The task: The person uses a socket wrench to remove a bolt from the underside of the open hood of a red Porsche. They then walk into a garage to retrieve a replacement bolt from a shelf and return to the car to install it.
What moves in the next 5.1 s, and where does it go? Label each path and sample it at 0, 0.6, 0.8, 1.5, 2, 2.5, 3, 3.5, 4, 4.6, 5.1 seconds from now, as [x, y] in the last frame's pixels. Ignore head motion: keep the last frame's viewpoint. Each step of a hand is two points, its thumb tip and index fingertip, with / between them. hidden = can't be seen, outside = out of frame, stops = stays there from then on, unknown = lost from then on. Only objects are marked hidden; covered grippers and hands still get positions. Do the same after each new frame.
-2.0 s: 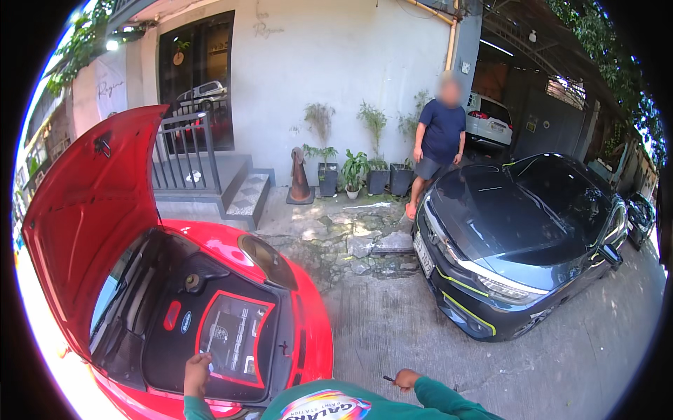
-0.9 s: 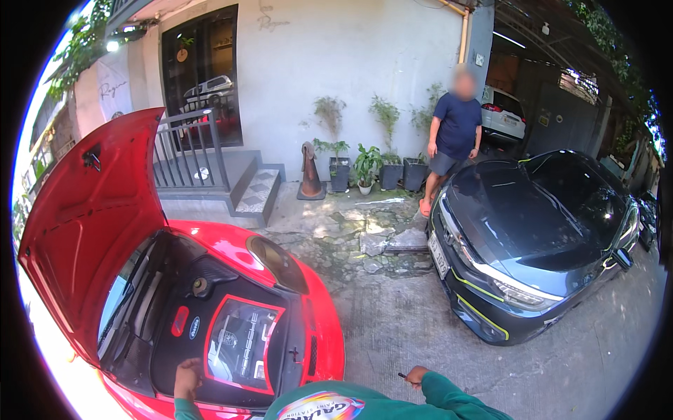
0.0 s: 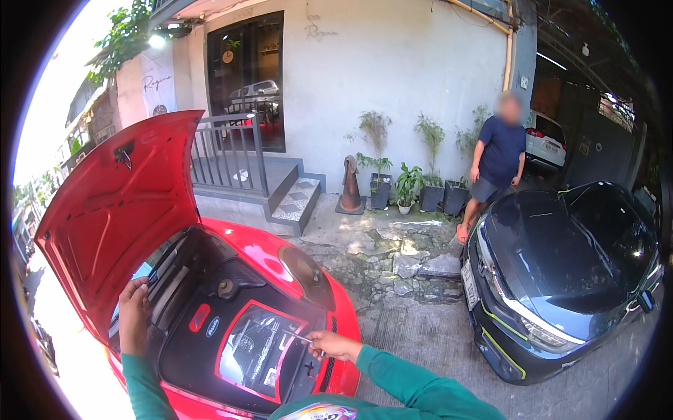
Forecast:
L-shaped socket wrench: [302, 338] [349, 373] [376, 386] [384, 395] [391, 396] [384, 395] [386, 396] [386, 396] [376, 396] [232, 390] [176, 336]
left hand: [143, 287]/[146, 280] [170, 328]/[173, 325] [196, 359]/[199, 358] [233, 397]/[237, 396] [236, 393]/[240, 394] [237, 392]/[241, 393] [237, 389]/[242, 392] [236, 392]/[241, 395] [209, 402]/[211, 402] [189, 377]/[195, 372] [149, 312]/[154, 309]
right hand: [310, 346]/[304, 345] [355, 377]/[353, 380] [383, 391]/[382, 395] [393, 400]/[394, 406] [400, 399]/[401, 404] [392, 400]/[395, 404] [397, 400]/[397, 405] [395, 397]/[395, 404] [373, 394]/[370, 396] [250, 400]/[240, 395] [192, 346]/[181, 341]

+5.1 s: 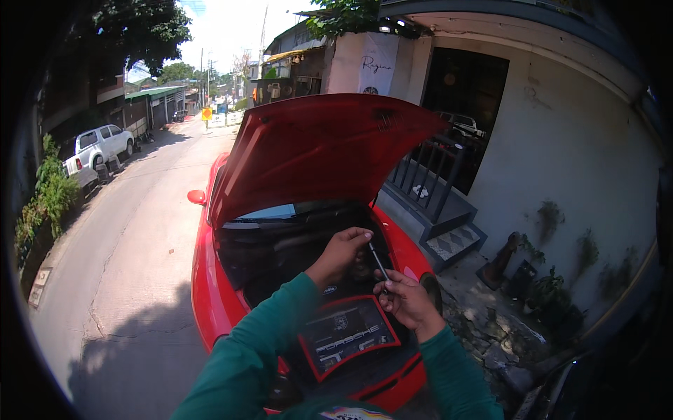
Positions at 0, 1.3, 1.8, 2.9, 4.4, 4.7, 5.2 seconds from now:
L-shaped socket wrench: [380, 266] [383, 141] [389, 149] [391, 128] [393, 150] stops
black metal hood latch: [384, 118] [384, 118] [385, 121] [363, 113] [389, 113] stops
left hand: [368, 233]/[372, 235] [388, 125]/[386, 135] [393, 127]/[389, 133] [384, 106]/[383, 116] [396, 115]/[395, 127] stops
right hand: [388, 281]/[379, 271] [387, 144]/[382, 147] [388, 156]/[395, 153] [398, 139]/[396, 142] [390, 139]/[385, 144] stops

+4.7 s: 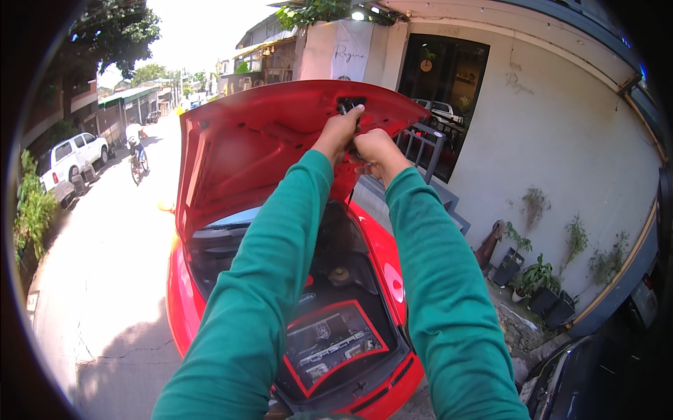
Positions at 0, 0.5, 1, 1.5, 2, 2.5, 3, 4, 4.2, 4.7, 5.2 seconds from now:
right hand: [354, 141]/[350, 147] [353, 143]/[348, 148] [353, 141]/[347, 147] [350, 147]/[350, 152] [351, 157]/[354, 159] [356, 163]/[364, 163] [359, 160]/[359, 160] [360, 144]/[353, 150] [358, 140]/[352, 145] [350, 141]/[346, 151] [351, 138]/[350, 143]

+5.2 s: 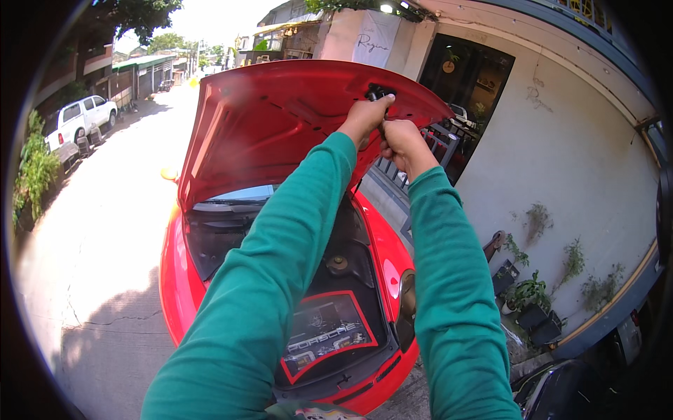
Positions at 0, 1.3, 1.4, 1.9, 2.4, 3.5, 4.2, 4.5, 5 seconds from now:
L-shaped socket wrench: [383, 134] [378, 140] [376, 142] [379, 152] [376, 245] [260, 378] [232, 390] [237, 410] outside
black metal hood latch: [380, 92] [373, 92] [374, 91] [375, 100] [371, 217] [258, 363] [226, 369] [227, 386] [218, 399]
left hand: [390, 96]/[386, 110] [387, 97]/[382, 111] [386, 97]/[381, 111] [389, 104]/[382, 120] [380, 233]/[377, 230] [253, 352]/[267, 358] [212, 351]/[231, 358] [210, 367]/[230, 372] [202, 388]/[219, 385]
right hand: [376, 122]/[374, 127] [373, 121]/[371, 123] [370, 122]/[368, 125] [373, 126]/[369, 128] [367, 241]/[368, 231] [261, 385]/[261, 372] [233, 390]/[230, 384] [233, 400]/[229, 393] [225, 419]/[221, 412]

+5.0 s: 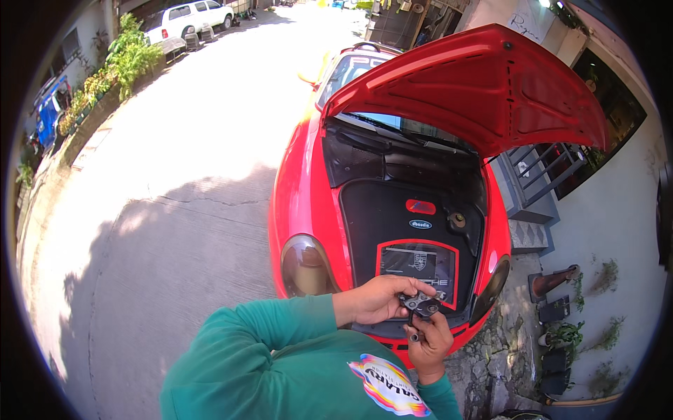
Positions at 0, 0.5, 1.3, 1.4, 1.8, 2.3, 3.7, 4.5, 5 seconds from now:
L-shaped socket wrench: [416, 335] [406, 347] [407, 350] [397, 350] [386, 354] [411, 323] [396, 340] [411, 335] [405, 339]
black metal hood latch: [420, 304] [401, 313] [391, 327] [379, 328] [363, 330] [370, 334] [374, 346] [390, 345] [385, 340]
left hand: [410, 290]/[431, 290] [388, 293]/[406, 300] [368, 302]/[384, 300] [374, 299]/[389, 297] [380, 311]/[393, 308] [389, 320]/[401, 308] [392, 324]/[404, 322] [387, 328]/[396, 328] [384, 333]/[393, 326]
right hand: [406, 328]/[414, 319] [389, 334]/[397, 328] [379, 348]/[385, 338] [372, 350]/[376, 341] [374, 352]/[378, 335] [391, 332]/[395, 318] [392, 346]/[393, 334] [394, 341]/[394, 334] [391, 350]/[392, 331]

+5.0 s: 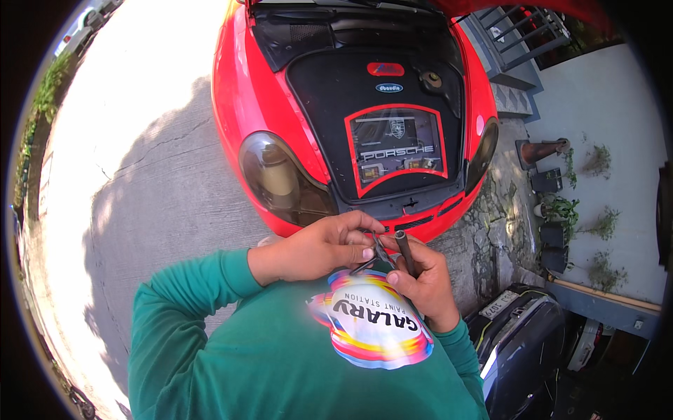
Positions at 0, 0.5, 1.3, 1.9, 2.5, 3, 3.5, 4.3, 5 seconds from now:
L-shaped socket wrench: [406, 253] [401, 246] [408, 265] [398, 219] [360, 227] [304, 252] [367, 341] [66, 347] hidden
black metal hood latch: [377, 259] [373, 261] [379, 261] [357, 225] [346, 176] [322, 190] [273, 333] [70, 342] hidden
left hand: [372, 250]/[384, 234] [368, 259]/[377, 235] [360, 259]/[367, 240] [348, 211]/[351, 208] [332, 170]/[360, 176] [312, 188]/[329, 195] [245, 324]/[251, 307] [72, 329]/[63, 325] unknown
right hand: [388, 275]/[385, 241] [398, 269]/[382, 242] [392, 277]/[391, 251] [378, 240]/[378, 215] [343, 230]/[358, 214] [301, 255]/[304, 241] [332, 348]/[325, 337] [66, 340]/[56, 340] unknown

